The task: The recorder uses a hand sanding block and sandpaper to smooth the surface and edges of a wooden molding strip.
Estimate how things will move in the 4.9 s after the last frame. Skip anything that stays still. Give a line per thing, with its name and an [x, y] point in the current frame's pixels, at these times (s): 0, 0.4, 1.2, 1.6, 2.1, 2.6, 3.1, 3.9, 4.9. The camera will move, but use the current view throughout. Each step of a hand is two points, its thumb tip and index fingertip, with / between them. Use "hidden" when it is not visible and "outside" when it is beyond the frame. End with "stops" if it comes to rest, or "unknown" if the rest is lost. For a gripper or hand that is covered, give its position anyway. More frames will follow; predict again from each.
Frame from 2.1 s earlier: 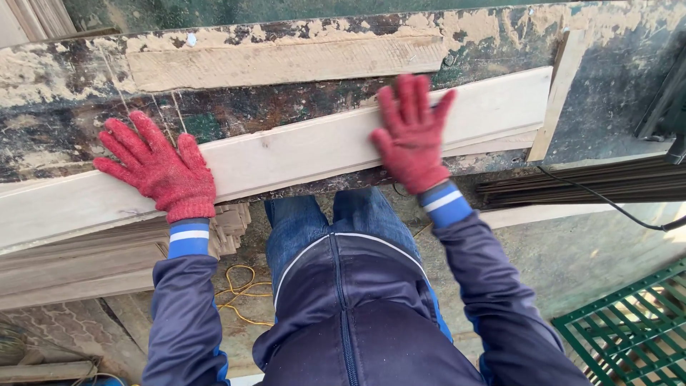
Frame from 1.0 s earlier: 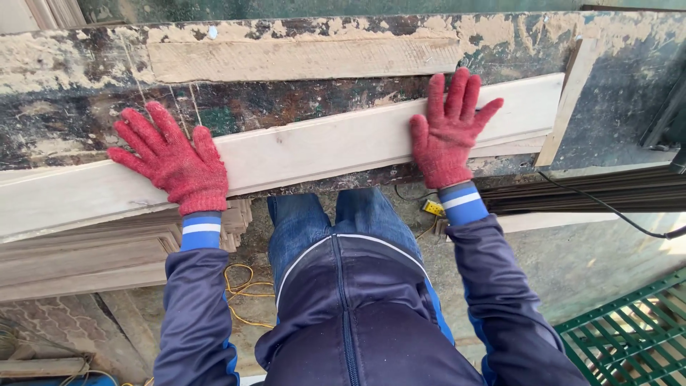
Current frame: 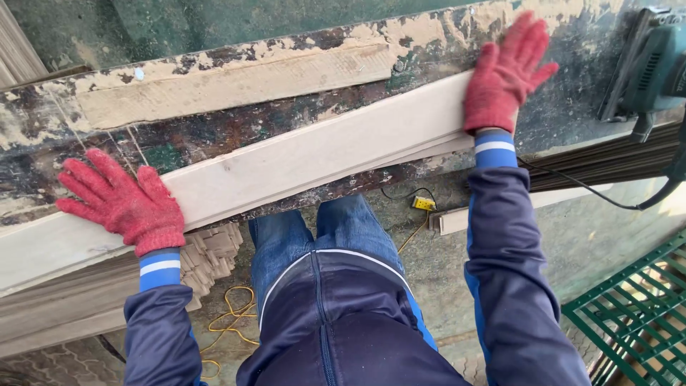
folded gray sandpaper: hidden hidden [373, 130] [357, 179] [432, 150] [363, 160] [297, 188] [335, 162] [357, 128]
left hand: [145, 166]/[91, 147] [147, 167]/[93, 152] [149, 171]/[95, 155] [148, 172]/[98, 157] [148, 173]/[104, 157] [148, 171]/[104, 154] [149, 169]/[100, 149] [147, 170]/[95, 153] [136, 167]/[83, 150]
right hand: [481, 50]/[515, 22] [366, 105]/[392, 71] [388, 109]/[394, 82] [343, 204]/[351, 170] [429, 159]/[433, 131] [353, 183]/[349, 150] [315, 197]/[301, 170] [314, 183]/[318, 158] [324, 140]/[350, 114]

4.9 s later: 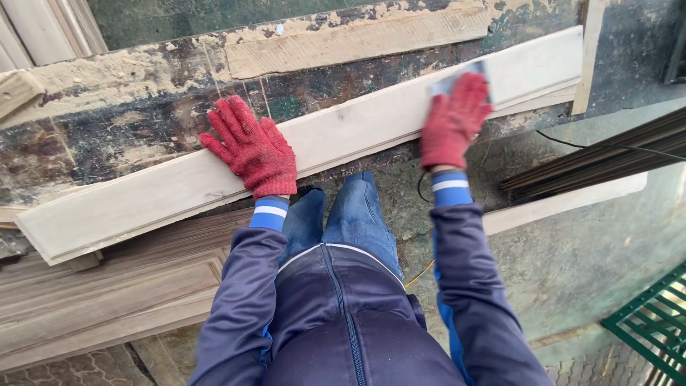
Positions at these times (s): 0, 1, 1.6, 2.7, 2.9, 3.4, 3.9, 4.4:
long pale wooden molding strip: [319, 139] [319, 139] [319, 139] [319, 139] [332, 155] [361, 145] [362, 137] [345, 131]
folded gray sandpaper: [461, 88] [533, 94] [555, 65] [340, 168] [316, 191] [64, 306] [61, 344] [45, 347]
left hand: [270, 120]/[234, 98] [268, 125]/[235, 103] [265, 126]/[233, 104] [81, 267]/[53, 294] [69, 275]/[78, 269] [90, 284]/[112, 273] [102, 292]/[122, 278] [104, 289]/[125, 273]
right hand: [428, 101]/[454, 76] [507, 105]/[515, 81] [528, 80]/[547, 49] [339, 193]/[330, 162] [310, 216]/[300, 187] [83, 329]/[61, 309] [70, 362]/[64, 344] [63, 352]/[44, 356]

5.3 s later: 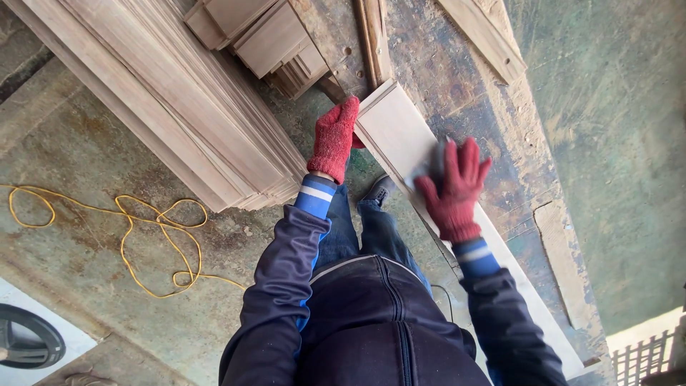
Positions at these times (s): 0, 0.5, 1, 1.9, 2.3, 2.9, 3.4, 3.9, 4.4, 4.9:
long pale wooden molding strip: [495, 241] [482, 227] [478, 233] [501, 243] [506, 232] [509, 218] [515, 222] [514, 220] [525, 214] [519, 230]
folded gray sandpaper: [437, 166] [390, 110] [387, 97] [449, 138] [452, 147] [490, 176] [488, 172] [463, 137] [525, 231] [444, 110]
left hand: [352, 96]/[354, 102] [349, 95]/[359, 107] [346, 93]/[352, 102] [375, 93]/[374, 102] [387, 92]/[390, 99] [405, 88]/[404, 93] [401, 84]/[398, 88] [411, 92]/[404, 97] [429, 92]/[417, 90] [393, 91]/[385, 97]
right hand: [408, 179]/[439, 141] [371, 125]/[385, 88] [363, 111]/[382, 78] [419, 155]/[434, 129] [427, 153]/[444, 128] [464, 183]/[485, 162] [463, 178]/[484, 159] [440, 149]/[461, 126] [505, 231]/[523, 220] [418, 122]/[440, 101]

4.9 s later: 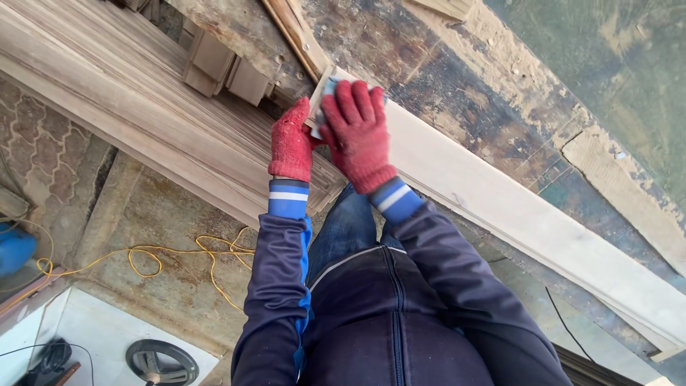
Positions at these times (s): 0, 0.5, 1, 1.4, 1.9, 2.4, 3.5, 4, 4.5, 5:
long pale wooden molding strip: [512, 214] [508, 213] [488, 189] [485, 179] stops
folded gray sandpaper: [340, 104] [351, 94] [496, 178] [526, 202] [493, 177] [430, 136] [419, 134] [433, 142] [538, 216] [534, 186]
left hand: [303, 96]/[306, 103] [294, 95]/[303, 102] [304, 83]/[307, 86] [430, 84]/[418, 50] [433, 90]/[427, 58] [430, 85]/[426, 51] [329, 40]/[309, 4] [341, 45]/[314, 1] [462, 109]/[458, 79] [469, 114]/[465, 85]
right hand: [319, 125]/[324, 98] [324, 112]/[337, 76] [474, 188]/[497, 159] [501, 206]/[520, 184] [469, 188]/[489, 163] [405, 147]/[423, 117] [395, 146]/[409, 121] [410, 160]/[425, 128] [516, 220]/[537, 201] [508, 199]/[532, 171]

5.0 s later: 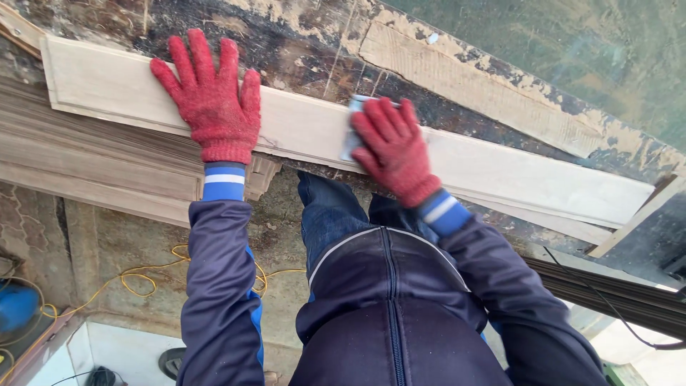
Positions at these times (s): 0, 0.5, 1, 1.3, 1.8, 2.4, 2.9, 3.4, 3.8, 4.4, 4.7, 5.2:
folded gray sandpaper: [370, 127] [376, 143] [389, 152] [302, 133] [387, 149] [522, 186] [517, 174] [575, 183] [469, 158] [562, 180] [607, 186] [593, 181]
left hand: [257, 72]/[231, 41] [255, 72]/[231, 41] [258, 75]/[235, 44] [252, 75]/[229, 41] [253, 71]/[226, 42] [239, 68]/[238, 29] [403, 90]/[384, 52] [408, 92]/[395, 55] [411, 89]/[399, 50] [403, 84]/[404, 51] [410, 84]/[408, 51] [398, 83]/[392, 53]
right hand: [351, 151]/[356, 111] [364, 166]/[365, 131] [369, 168]/[372, 140] [290, 155]/[285, 123] [367, 165]/[372, 136] [502, 194]/[515, 173] [491, 187]/[504, 166] [548, 193]/[561, 173] [454, 177]/[464, 149] [538, 191]/[551, 169] [584, 196]/[597, 172] [570, 196]/[583, 173]

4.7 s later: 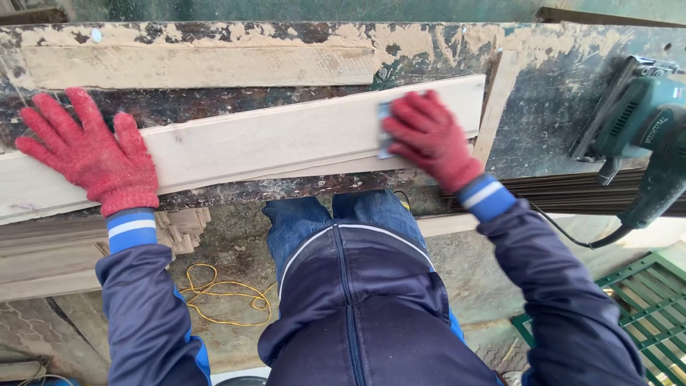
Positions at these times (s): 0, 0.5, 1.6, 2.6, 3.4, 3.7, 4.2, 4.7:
long pale wooden molding strip: [182, 155] [182, 155] [182, 155] [182, 155] [182, 155] [208, 163] [173, 183] [166, 182]
folded gray sandpaper: [404, 128] [376, 130] [154, 163] [97, 189] [30, 217] [8, 188] outside outside
left hand: [126, 108]/[77, 82] [128, 109]/[79, 87] outside outside outside/[50, 203] outside outside outside
right hand: [388, 147]/[384, 117] [365, 155]/[358, 127] [143, 187]/[141, 153] [98, 179]/[87, 165] [32, 236]/outside [19, 192]/[4, 182] outside outside

